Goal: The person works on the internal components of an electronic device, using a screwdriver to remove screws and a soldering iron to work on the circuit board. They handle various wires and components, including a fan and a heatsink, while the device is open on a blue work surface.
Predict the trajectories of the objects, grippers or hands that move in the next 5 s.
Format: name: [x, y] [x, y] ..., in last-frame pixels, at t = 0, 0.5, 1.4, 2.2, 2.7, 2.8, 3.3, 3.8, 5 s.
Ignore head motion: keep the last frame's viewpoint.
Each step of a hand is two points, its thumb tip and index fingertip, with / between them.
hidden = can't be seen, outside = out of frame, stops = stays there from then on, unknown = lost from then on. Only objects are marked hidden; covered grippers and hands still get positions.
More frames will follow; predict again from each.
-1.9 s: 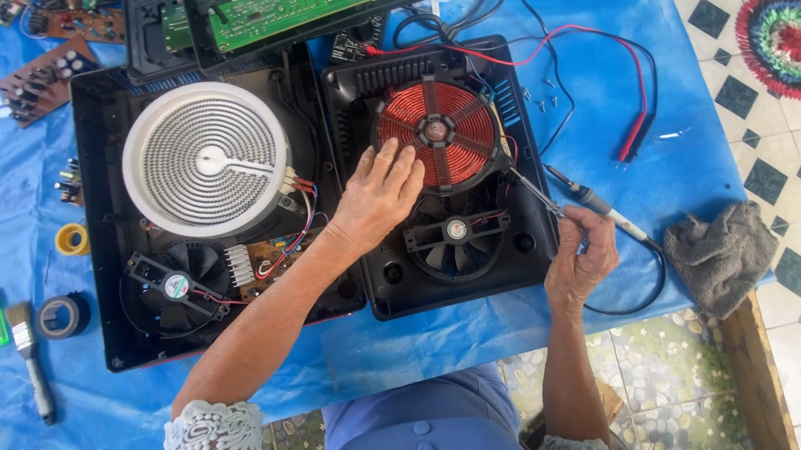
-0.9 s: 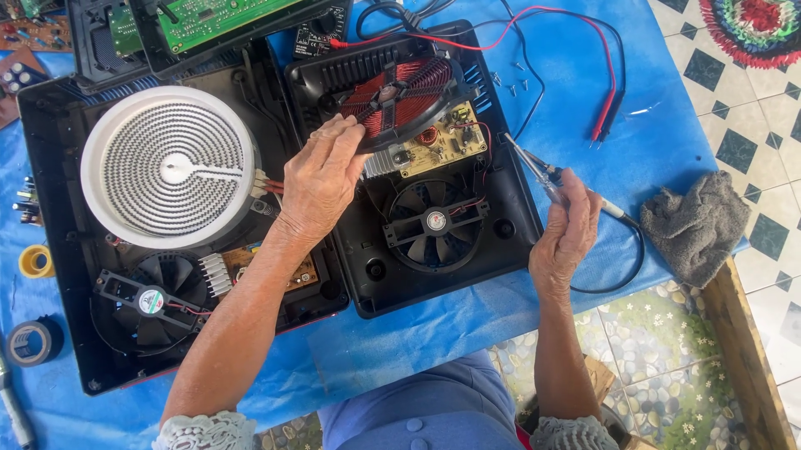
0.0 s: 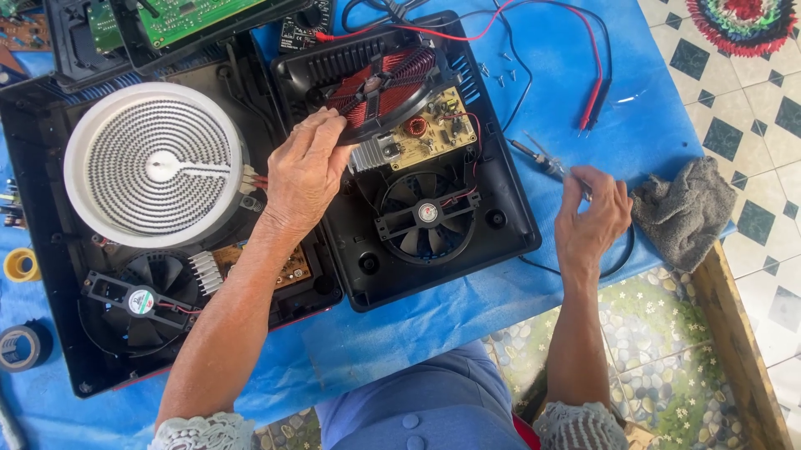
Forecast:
copper induction coil in black frame: [382, 91] [381, 92] [386, 99] [380, 83] [338, 50] [337, 52] [326, 49] stops
clear-handled screwdriver: [559, 169] [538, 200] stops
left hand: [358, 138]/[344, 122] [357, 138]/[345, 122] [365, 152]/[353, 134] [347, 130]/[333, 118] [284, 77]/[280, 84] [282, 74]/[279, 83] [262, 72]/[258, 86] [263, 68]/[262, 90] [342, 155]/[344, 162]
right hand: [572, 170]/[573, 168] [551, 175]/[548, 171] [402, 129]/[407, 140] [420, 107]/[412, 104] [435, 118]/[420, 92] [436, 115]/[419, 90] [448, 99]/[437, 96] [466, 86]/[457, 85] [548, 126]/[538, 122]

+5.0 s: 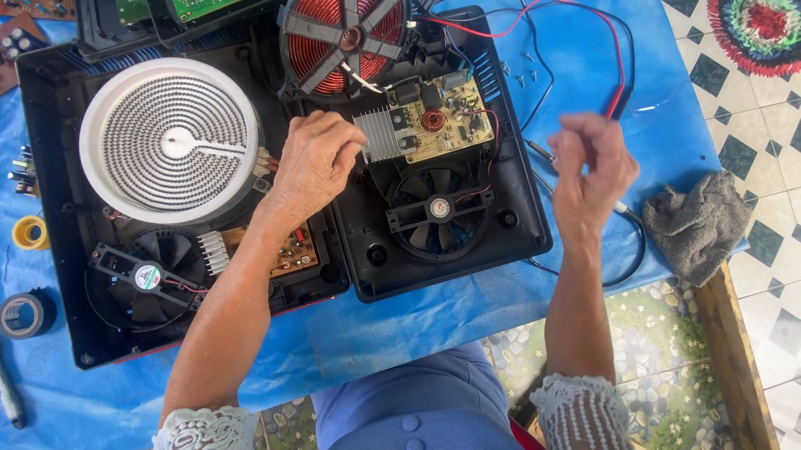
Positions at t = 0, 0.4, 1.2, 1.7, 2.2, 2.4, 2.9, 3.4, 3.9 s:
clear-handled screwdriver: [543, 185] [543, 185] [543, 185] [543, 185] [556, 196] [575, 201] [591, 198] [485, 168] [235, 124]
left hand: [360, 142]/[362, 150] [361, 157]/[358, 157] [358, 159]/[360, 169] [355, 162]/[361, 169] [355, 161]/[362, 167] [355, 162]/[362, 165] [358, 160]/[360, 157] [352, 163]/[355, 161] [352, 167]/[355, 166]
right hand: [573, 126]/[563, 121] [579, 226]/[574, 222] [552, 229]/[554, 223] [567, 222]/[580, 209] [561, 223]/[570, 219] [578, 222]/[580, 223] [590, 204]/[602, 200] [593, 164]/[584, 156] [431, 164]/[439, 150]

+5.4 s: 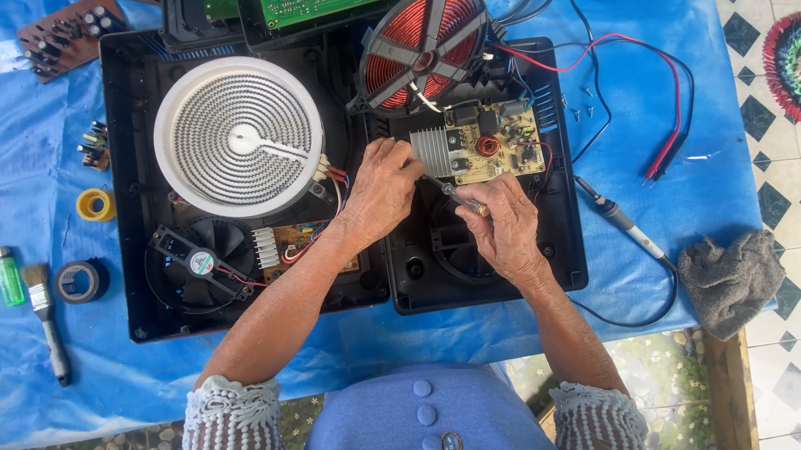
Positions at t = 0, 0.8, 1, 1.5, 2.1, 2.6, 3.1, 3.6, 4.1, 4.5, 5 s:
clear-handled screwdriver: [457, 194] [439, 195] [454, 153] [432, 142] [415, 156] hidden hidden hidden [434, 123] [432, 121] [426, 121]
left hand: [411, 176]/[412, 178] [412, 177]/[412, 179] [413, 178]/[418, 173] [431, 156]/[430, 147] [440, 156]/[426, 151] [415, 153]/[419, 155] [441, 155]/[439, 144] [438, 152]/[429, 128] [433, 156]/[430, 139] [444, 151]/[431, 143] [438, 153]/[428, 136]
right hand: [454, 206]/[457, 188] [428, 196]/[429, 182] [433, 157]/[439, 149] [416, 145]/[429, 146] [418, 114]/[406, 141] [418, 126]/[408, 111] [436, 104]/[442, 137] [420, 123]/[448, 103] [407, 131]/[430, 124] [410, 133]/[415, 119] [410, 127]/[414, 121]

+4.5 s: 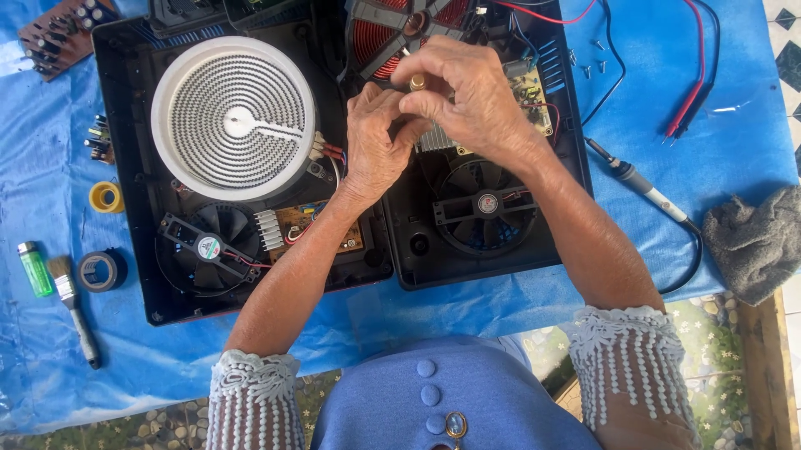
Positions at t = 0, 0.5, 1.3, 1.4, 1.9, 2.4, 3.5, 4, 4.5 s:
clear-handled screwdriver: [417, 85] [411, 85] [403, 89] [403, 88] [402, 99] [409, 94] [401, 98] [402, 91] hidden
left hand: [436, 117]/[422, 111] [428, 120]/[417, 102] [426, 111]/[405, 102] [423, 117]/[415, 102] [409, 123]/[403, 112] [429, 119]/[404, 130] [422, 132]/[421, 112] [426, 117]/[404, 126] [423, 124]/[402, 126]
right hand: [393, 99]/[398, 83] [394, 93]/[398, 86] [386, 100]/[398, 89] [399, 95]/[394, 87] [385, 101]/[393, 82] [408, 93]/[400, 74] [394, 99]/[381, 86] [392, 86]/[383, 78] [400, 87]/[396, 66]

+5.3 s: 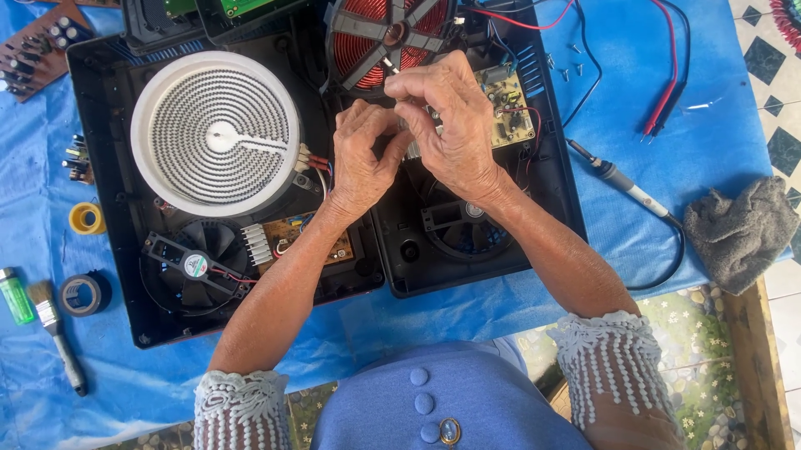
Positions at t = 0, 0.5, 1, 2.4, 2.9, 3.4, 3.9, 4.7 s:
clear-handled screwdriver: hidden [405, 102] [414, 122] [415, 130] [432, 144] [443, 171] stops
left hand: [410, 130]/[397, 138] [409, 130]/[408, 126] [412, 148]/[411, 137] [397, 165]/[401, 139] [395, 174]/[395, 156] [385, 179]/[386, 148] [397, 172]/[397, 157] [394, 146]/[397, 147]
right hand: [397, 97]/[391, 89] [395, 108]/[397, 90] [393, 132]/[399, 116] [397, 134]/[406, 124] [407, 147]/[415, 132] [426, 175]/[430, 162] [428, 170]/[432, 157] [426, 177]/[438, 161]

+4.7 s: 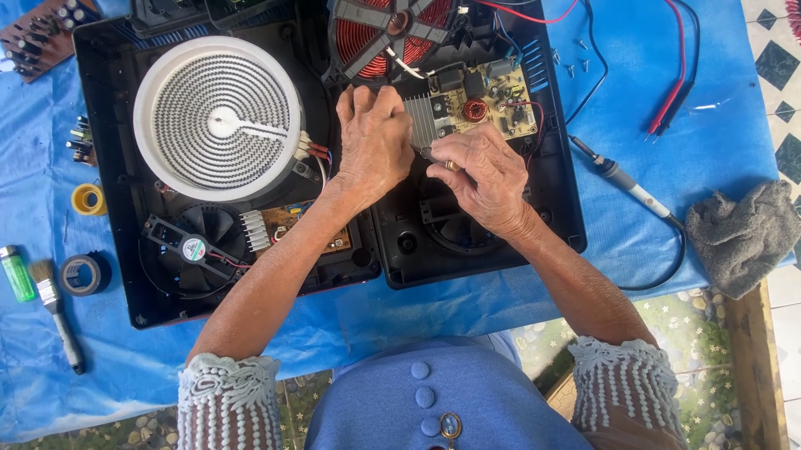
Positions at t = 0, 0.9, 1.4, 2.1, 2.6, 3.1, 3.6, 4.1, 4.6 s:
clear-handled screwdriver: [441, 161] [440, 164] [435, 168] [435, 163] [482, 162] [549, 142] [590, 146] [542, 156] [531, 151]
left hand: [394, 137]/[397, 139] [391, 149]/[395, 146] [388, 149]/[392, 146] [379, 150]/[384, 139] [387, 130]/[398, 131] [406, 118]/[396, 118] [419, 145]/[427, 119] [419, 144]/[439, 96] [417, 147]/[429, 106]
right hand: [423, 168]/[435, 152] [428, 168]/[436, 158] [426, 178]/[428, 169] [431, 175]/[432, 164] [479, 171]/[491, 158] [558, 145]/[575, 139] [586, 147]/[610, 143] [538, 156]/[557, 148] [527, 155]/[547, 144]

